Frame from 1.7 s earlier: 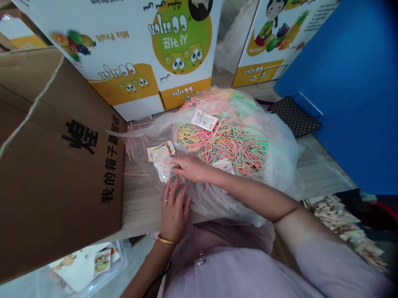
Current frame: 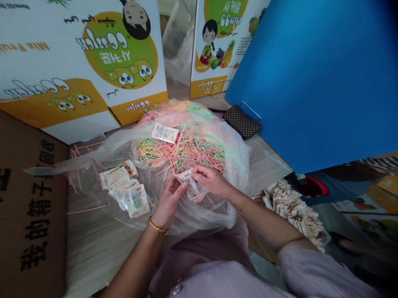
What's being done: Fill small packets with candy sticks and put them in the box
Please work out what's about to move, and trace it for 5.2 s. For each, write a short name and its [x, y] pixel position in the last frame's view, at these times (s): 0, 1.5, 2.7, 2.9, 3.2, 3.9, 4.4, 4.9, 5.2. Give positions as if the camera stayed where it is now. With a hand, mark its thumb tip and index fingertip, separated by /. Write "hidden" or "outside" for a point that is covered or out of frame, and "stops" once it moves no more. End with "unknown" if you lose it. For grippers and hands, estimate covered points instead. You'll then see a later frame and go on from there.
small white candy packet: [185, 178] [167, 174] [169, 168] [170, 169] stops
bunch of pastel candy sticks: hidden hidden [173, 163] [177, 151] [184, 141] [177, 154] stops
left hand: [186, 181]/[186, 173] [167, 177]/[168, 175] [168, 174]/[168, 173] [167, 175]/[167, 172] [170, 176]/[170, 172] stops

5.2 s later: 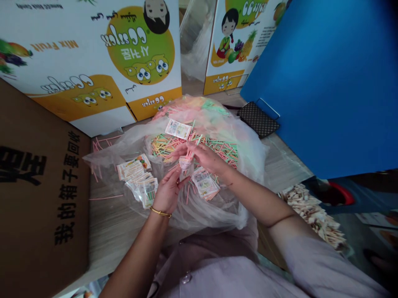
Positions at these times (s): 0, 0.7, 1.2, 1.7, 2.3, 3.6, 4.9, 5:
small white candy packet: [186, 166] [185, 167] [183, 169] [176, 173] [176, 174] [181, 180] [154, 198] [150, 199]
left hand: [181, 169]/[183, 166] [189, 171]/[189, 165] [187, 174]/[187, 169] [178, 176]/[178, 171] [179, 179]/[181, 171] [182, 184]/[185, 183] [153, 208]/[137, 203] [153, 205]/[132, 199]
right hand: [184, 143]/[173, 155] [181, 147]/[175, 155] [195, 125]/[184, 134] [175, 129]/[174, 136] [171, 153]/[165, 153] [185, 172]/[185, 173] [155, 194]/[158, 193] [150, 191]/[150, 185]

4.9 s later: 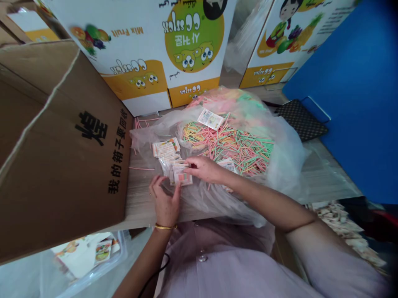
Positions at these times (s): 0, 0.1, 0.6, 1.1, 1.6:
small white candy packet: [182, 175] [178, 175] [175, 174] [173, 177] hidden
stack of filled candy packets: [172, 163] [172, 164] [169, 164] [169, 173] [172, 176]
left hand: [180, 183]/[167, 176] [180, 181]/[163, 172] [176, 180]/[157, 167] [179, 181]/[152, 165] [182, 184]/[167, 167]
right hand: [184, 171]/[186, 171] [179, 168]/[179, 163] [169, 157]/[170, 150] [157, 166]/[161, 165] [175, 157]/[167, 159]

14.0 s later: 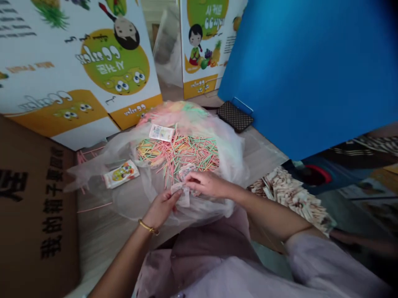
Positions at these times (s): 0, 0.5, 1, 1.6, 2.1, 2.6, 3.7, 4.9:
small white candy packet: [181, 192] [169, 183] [163, 180] [163, 180] [159, 177] [160, 174] [163, 176] [160, 181]
bunch of pastel candy sticks: hidden hidden hidden hidden [196, 138] [190, 146] [155, 162] hidden
left hand: [185, 192]/[185, 194] [172, 182]/[171, 181] [163, 180]/[162, 181] [163, 180]/[163, 182] [159, 178]/[160, 179] [159, 178]/[159, 180] [160, 181]/[163, 178] [155, 183]/[160, 178]
right hand: [188, 182]/[187, 183] [202, 159]/[198, 157] [208, 146]/[206, 143] [196, 143]/[199, 146] [196, 141]/[194, 144] [188, 151]/[187, 147] [154, 150]/[157, 173] [163, 156]/[158, 147]

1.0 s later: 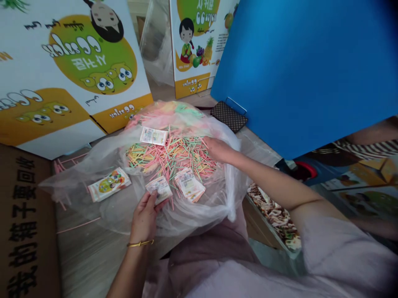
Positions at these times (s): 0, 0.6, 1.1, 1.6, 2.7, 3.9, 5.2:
small white candy packet: [159, 190] [159, 189] [154, 186] [156, 183] [159, 185] [156, 191] [108, 194]
bunch of pastel candy sticks: hidden hidden [192, 141] [186, 150] [150, 172] hidden hidden
left hand: [159, 190]/[158, 190] [159, 190]/[158, 191] [154, 188]/[155, 188] [155, 188]/[155, 189] [157, 191]/[159, 187] [150, 194]/[156, 188] [114, 199]/[102, 201]
right hand: [205, 149]/[203, 146] [193, 146]/[195, 149] [192, 144]/[190, 147] [184, 155]/[183, 151] [149, 159]/[152, 183] [158, 164]/[152, 154] [192, 176]/[196, 178]

